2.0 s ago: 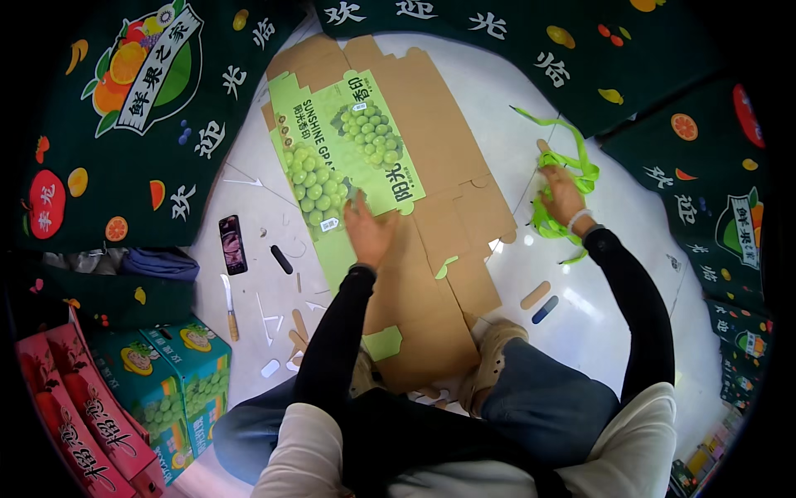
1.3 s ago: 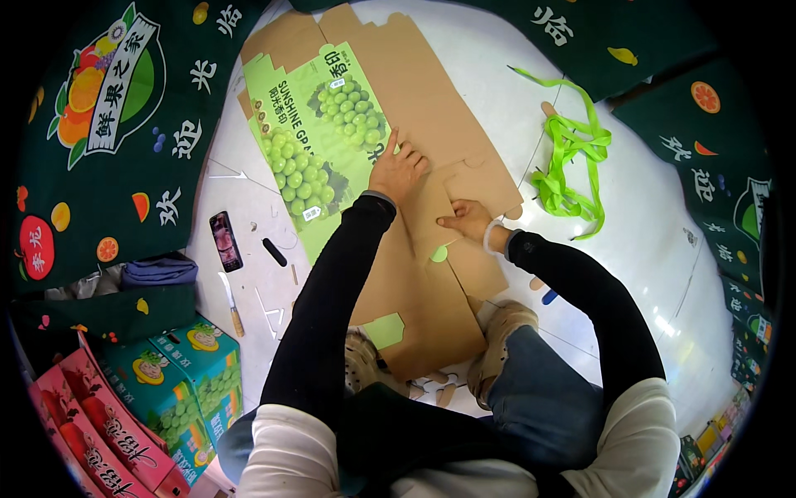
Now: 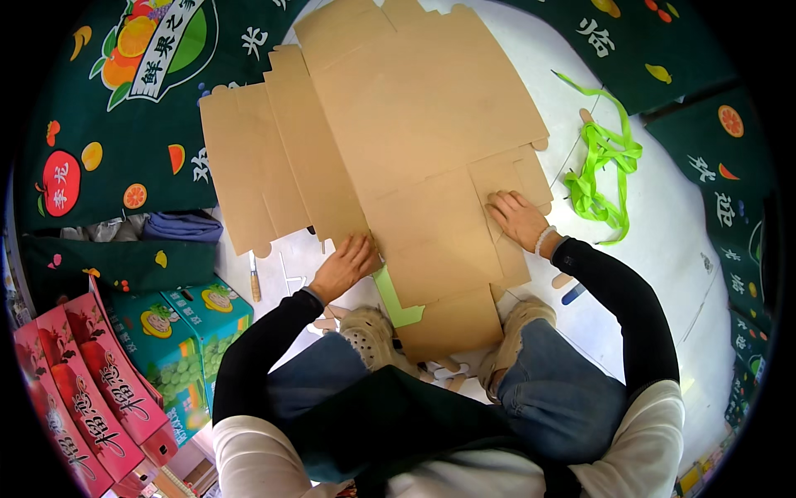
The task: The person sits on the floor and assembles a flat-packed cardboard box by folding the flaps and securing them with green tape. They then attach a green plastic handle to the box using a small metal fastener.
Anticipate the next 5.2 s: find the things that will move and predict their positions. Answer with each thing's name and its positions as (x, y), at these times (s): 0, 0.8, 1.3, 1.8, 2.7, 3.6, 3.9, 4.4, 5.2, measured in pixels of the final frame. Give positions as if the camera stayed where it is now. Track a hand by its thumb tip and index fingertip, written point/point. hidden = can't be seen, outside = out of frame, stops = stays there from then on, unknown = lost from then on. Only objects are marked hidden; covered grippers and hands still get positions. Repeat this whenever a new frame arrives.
left hand: (358, 267)/(372, 248) (370, 277)/(367, 273) (373, 266)/(370, 263) (359, 264)/(358, 262) (273, 260)/(270, 253) (280, 238)/(269, 233) (395, 242)/(408, 222) (365, 228)/(363, 224) (367, 207)/(366, 203)
right hand: (504, 221)/(490, 205) (505, 221)/(503, 217) (503, 275)/(499, 271) (483, 262)/(471, 239) (447, 245)/(446, 238) (439, 247)/(438, 240) (451, 247)/(444, 237) (545, 170)/(513, 157) (525, 175)/(507, 164)

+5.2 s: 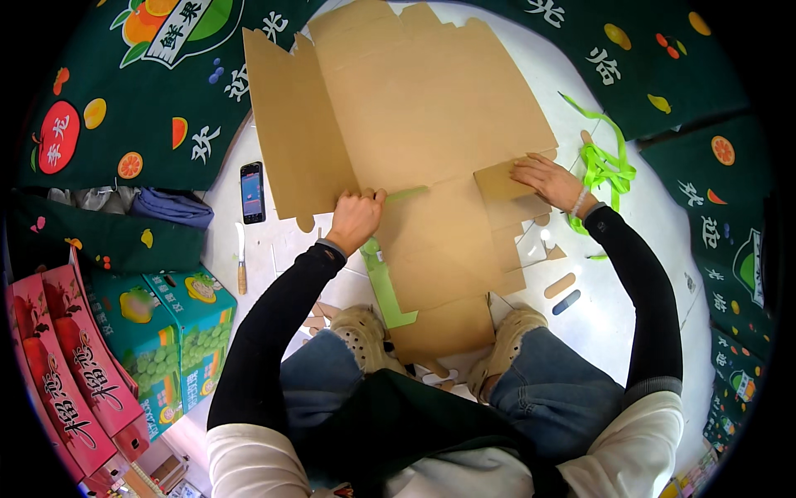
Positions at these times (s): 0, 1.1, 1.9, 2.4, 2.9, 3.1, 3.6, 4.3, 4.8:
green grape-print cardboard box: (398, 143) (389, 144) (387, 141) (388, 144) (390, 143) (388, 145) (394, 148) (381, 130) (374, 118)
left hand: (373, 205)/(373, 201) (373, 203)/(374, 198) (374, 199)/(373, 197) (374, 196)/(373, 194) (382, 196)/(381, 195) (378, 198)/(378, 192) (368, 215)/(386, 181) (396, 158)/(377, 181) (324, 159)/(329, 119)
right hand: (530, 188)/(514, 175) (436, 192)/(432, 186) (412, 176)/(419, 175) (406, 184)/(404, 177) (415, 189)/(395, 168) (431, 208)/(406, 192) (476, 257)/(451, 256) (470, 172)/(455, 145) (452, 120)/(435, 103)

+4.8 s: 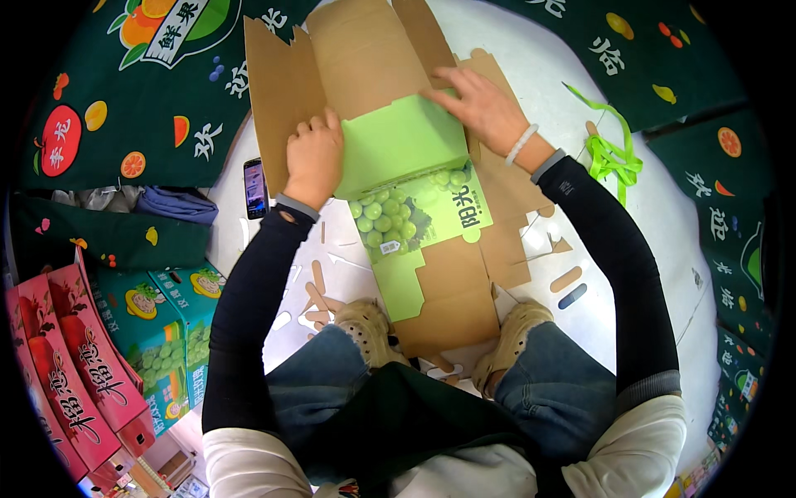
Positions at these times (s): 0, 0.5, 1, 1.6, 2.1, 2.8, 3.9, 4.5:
green grape-print cardboard box: (376, 110) (380, 110) (381, 124) (378, 109) (375, 112) (377, 114) (392, 123) (393, 123)
left hand: (326, 152)/(331, 111) (376, 162)/(361, 146) (390, 197)/(384, 195) (432, 226)/(396, 186) (419, 208)/(393, 189) (415, 196)/(395, 187) (429, 188)/(428, 190) (384, 255)/(381, 259)
right hand: (454, 110)/(436, 94) (444, 166)/(439, 142) (443, 197)/(447, 176) (429, 192)/(438, 171) (434, 190)/(435, 178) (426, 195)/(431, 185) (487, 172)/(482, 172) (494, 162)/(489, 166)

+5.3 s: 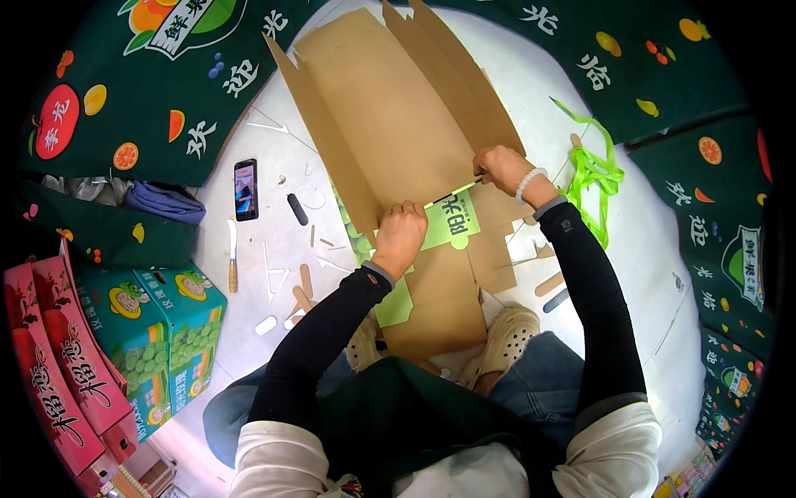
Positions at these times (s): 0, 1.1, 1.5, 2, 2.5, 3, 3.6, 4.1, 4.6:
green grape-print cardboard box: (396, 131) (395, 132) (398, 131) (416, 126) (454, 109) (432, 134) (429, 140) (434, 138) (439, 134)
left hand: (410, 221)/(410, 218) (420, 231)/(418, 229) (419, 222)/(418, 221) (442, 287)/(442, 280) (342, 179)/(318, 151) (301, 177)/(270, 156) (314, 184)/(306, 160) (347, 237)/(346, 230) (354, 244)/(351, 236)
right hand: (488, 172)/(484, 175) (449, 211)/(442, 209) (451, 208)/(445, 205) (490, 194)/(483, 193) (506, 152)/(495, 119) (533, 144)/(517, 144) (499, 250)/(475, 234) (476, 216)/(477, 213) (466, 206)/(469, 205)

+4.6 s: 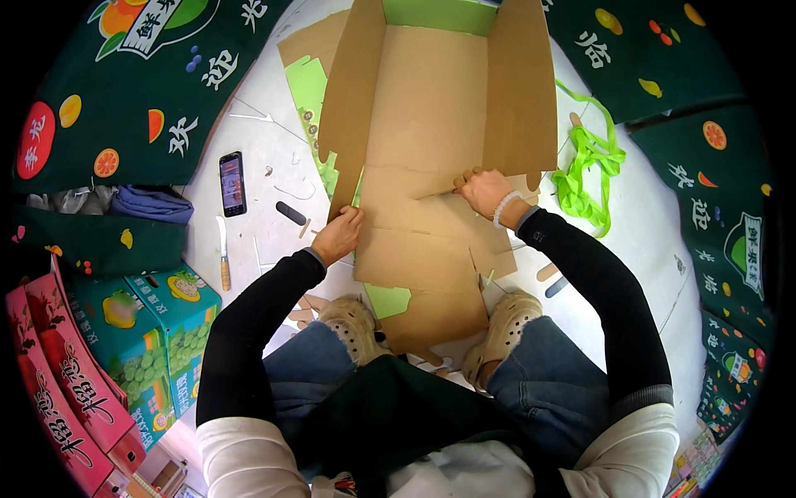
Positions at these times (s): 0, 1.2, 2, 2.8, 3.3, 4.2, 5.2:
left hand: (347, 234)/(343, 225) (354, 235)/(352, 228) (344, 201)/(350, 190) (377, 156)/(367, 159) (384, 156)/(375, 160) (392, 174)/(394, 165) (250, 183)/(237, 163)
right hand: (462, 190)/(466, 188) (466, 192)/(468, 189) (470, 184)/(468, 180) (466, 175)/(466, 171) (463, 171)/(466, 170) (462, 172)/(462, 169) (476, 179)/(475, 175)

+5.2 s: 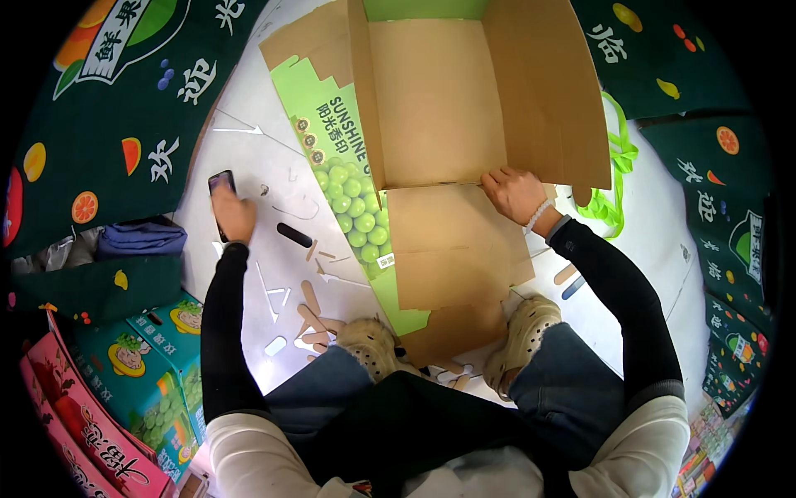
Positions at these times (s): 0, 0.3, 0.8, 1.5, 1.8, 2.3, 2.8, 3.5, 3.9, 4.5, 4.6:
green grape-print cardboard box: (445, 110) (445, 108) (443, 108) (455, 112) (451, 112) (463, 110) (450, 91) (448, 78) (437, 77) stops
left hand: (247, 202)/(230, 181) (399, 267)/(427, 257) (416, 231)/(431, 198) (410, 225)/(420, 200) (411, 234)/(426, 189) (420, 233)/(432, 190) (427, 198)/(403, 194) (418, 162)/(403, 150) (413, 173)/(399, 172) (440, 170)/(437, 173) (436, 170)/(433, 173)
right hand: (495, 188)/(493, 183) (495, 187)/(493, 181) (490, 196)/(494, 182) (522, 266)/(515, 237) (543, 219)/(539, 217) (553, 202)/(551, 199) (558, 140)/(556, 129) (499, 161)/(472, 135) (484, 148)/(459, 120) (493, 147)/(481, 135) (502, 144)/(495, 130)

